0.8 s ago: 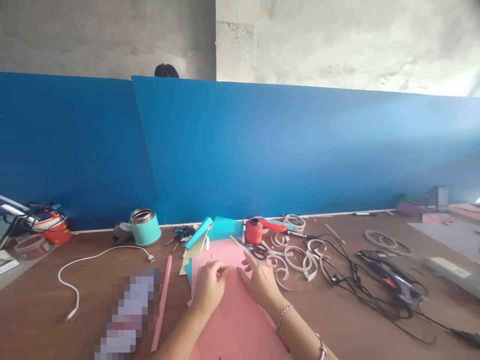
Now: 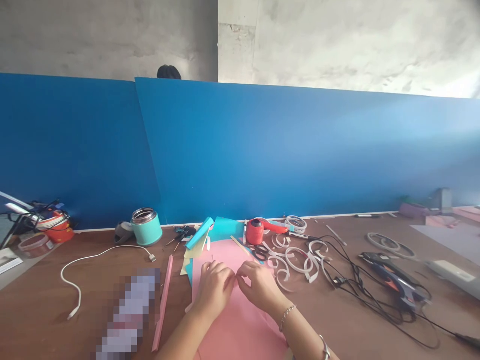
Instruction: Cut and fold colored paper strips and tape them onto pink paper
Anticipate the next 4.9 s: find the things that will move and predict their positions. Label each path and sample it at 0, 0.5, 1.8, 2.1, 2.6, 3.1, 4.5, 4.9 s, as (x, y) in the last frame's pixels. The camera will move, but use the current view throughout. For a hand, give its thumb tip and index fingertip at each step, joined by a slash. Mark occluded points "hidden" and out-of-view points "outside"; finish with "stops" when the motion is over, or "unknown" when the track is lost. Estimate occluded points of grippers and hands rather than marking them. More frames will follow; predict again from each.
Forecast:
pink paper sheet with yellow and blue stripes: (238, 320) (238, 322) (243, 303) (242, 302) (236, 311) (234, 311) (243, 322) (243, 322)
white tape backing strip: hidden hidden (235, 251) (234, 252) (229, 262) (229, 260) hidden hidden
left hand: (230, 277)/(233, 286) (229, 276)/(233, 287) (212, 255)/(206, 245) (218, 257)/(215, 262) (221, 260)/(214, 271) (222, 262)/(219, 268) (227, 270)/(230, 275) (229, 268)/(231, 275)
right hand: (243, 277)/(237, 281) (244, 278)/(240, 282) (255, 255)/(257, 262) (256, 256)/(257, 263) (242, 261)/(237, 256) (241, 259)/(237, 262) (234, 267)/(229, 272) (234, 268)/(230, 274)

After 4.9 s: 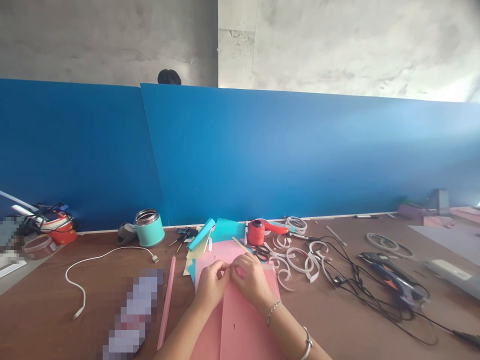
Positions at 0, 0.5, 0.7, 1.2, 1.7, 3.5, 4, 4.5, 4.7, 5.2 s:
pink paper sheet with yellow and blue stripes: (245, 321) (245, 321) (246, 322) (245, 322) (242, 322) (241, 317) (236, 306) (234, 303) stops
white tape backing strip: hidden hidden hidden (239, 267) (237, 263) (244, 256) hidden hidden hidden hidden
left hand: (231, 268)/(232, 275) (230, 268)/(232, 273) (229, 269)/(233, 273) (229, 267)/(231, 272) (229, 267)/(231, 272) (227, 263)/(227, 270) (214, 255)/(213, 262) (211, 256)/(210, 261) stops
right hand: (236, 268)/(232, 274) (237, 265)/(233, 271) (235, 266)/(230, 271) (235, 266)/(230, 261) (237, 264)/(234, 265) (251, 255)/(249, 257) unknown

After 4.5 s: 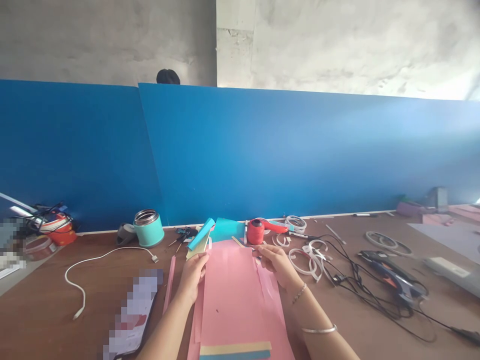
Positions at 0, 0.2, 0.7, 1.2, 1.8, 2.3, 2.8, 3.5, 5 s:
pink paper sheet with yellow and blue stripes: (234, 302) (234, 299) (233, 299) (235, 297) (235, 301) (235, 304) (232, 306) (231, 314) (234, 321)
right hand: (259, 247)/(253, 250) (256, 251)/(253, 252) (253, 255)/(252, 257) (253, 258)/(253, 257) (252, 256)/(256, 260) (249, 257)/(255, 261) (248, 257)/(252, 258) (253, 269)/(248, 261) (256, 250)/(252, 252)

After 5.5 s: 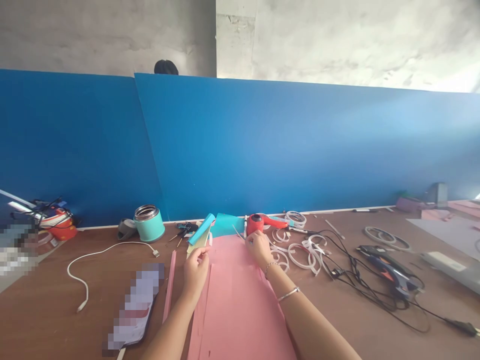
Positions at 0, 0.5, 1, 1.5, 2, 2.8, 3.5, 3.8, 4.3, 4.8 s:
yellow paper strip: (239, 235) (228, 255) (240, 289) (236, 299) stops
blue paper strip: hidden hidden (245, 239) (239, 245) (229, 258) (233, 260) (233, 265) (233, 265) (234, 269) (234, 273)
left hand: (206, 255)/(211, 250) (215, 251)/(219, 242) (226, 273)/(230, 271) (220, 253)/(221, 251) (222, 257)/(219, 263) (217, 258)/(215, 262) (211, 264)/(211, 259) (211, 265)/(211, 258) (209, 266)/(211, 262) (210, 268)/(211, 265)
right hand: (251, 241)/(247, 243) (238, 256)/(239, 258) (259, 246)/(255, 250) (255, 250)/(251, 250) (246, 257)/(241, 259) (256, 261)/(250, 260) (258, 267)/(253, 260) (259, 266)/(254, 260) (261, 271)/(253, 265) (261, 276)/(254, 269)

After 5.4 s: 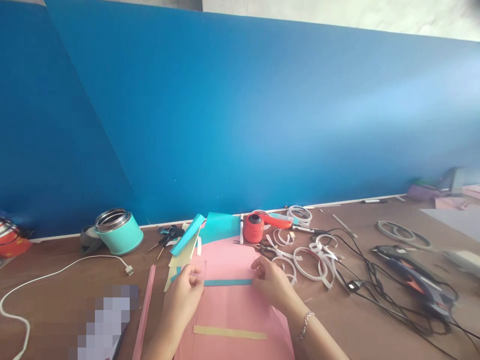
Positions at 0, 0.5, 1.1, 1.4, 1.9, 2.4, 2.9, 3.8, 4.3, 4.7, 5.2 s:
blue paper strip: (228, 283) (228, 281) (228, 281) (228, 281) (228, 279) (230, 273) (237, 265) (234, 273) (232, 277) (232, 281) (232, 281)
left hand: (197, 283)/(200, 275) (197, 282)/(199, 274) (197, 283)/(199, 274) (197, 283)/(200, 274) (196, 282)/(199, 274) (205, 285)/(206, 276) (206, 280)/(206, 281) (210, 273)/(211, 274) (205, 277)/(206, 271) (203, 281)/(204, 273) (202, 282)/(205, 274)
right hand: (263, 284)/(254, 273) (262, 282)/(254, 273) (261, 282)/(254, 271) (261, 282)/(254, 271) (261, 281)/(254, 271) (257, 274)/(253, 267) (264, 267)/(256, 266) (261, 272)/(256, 263) (262, 278)/(255, 265) (262, 282)/(255, 267) (264, 283)/(256, 269)

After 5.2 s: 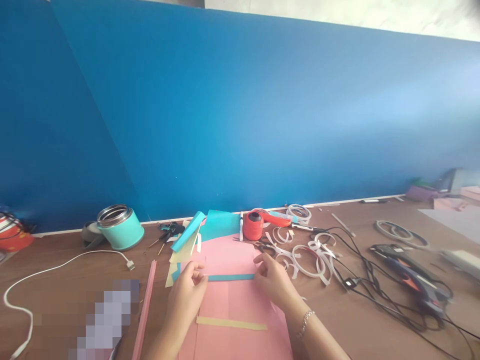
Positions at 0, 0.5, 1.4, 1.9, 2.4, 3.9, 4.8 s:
pink paper sheet with yellow and blue stripes: (231, 322) (231, 322) (231, 322) (231, 322) (231, 322) (225, 322) (221, 331)
yellow paper strip: (231, 323) (231, 323) (231, 323) (231, 323) (231, 323) (231, 323) (220, 326)
left hand: (202, 277)/(205, 270) (201, 276)/(203, 270) (202, 274)/(202, 265) (203, 271)/(202, 264) (203, 271)/(202, 264) (198, 270)/(198, 265) (214, 294)/(218, 287)
right hand: (263, 279)/(255, 266) (263, 279)/(255, 266) (262, 276)/(255, 264) (262, 277)/(255, 264) (263, 277)/(256, 265) (261, 270)/(258, 264) (249, 313)/(242, 313)

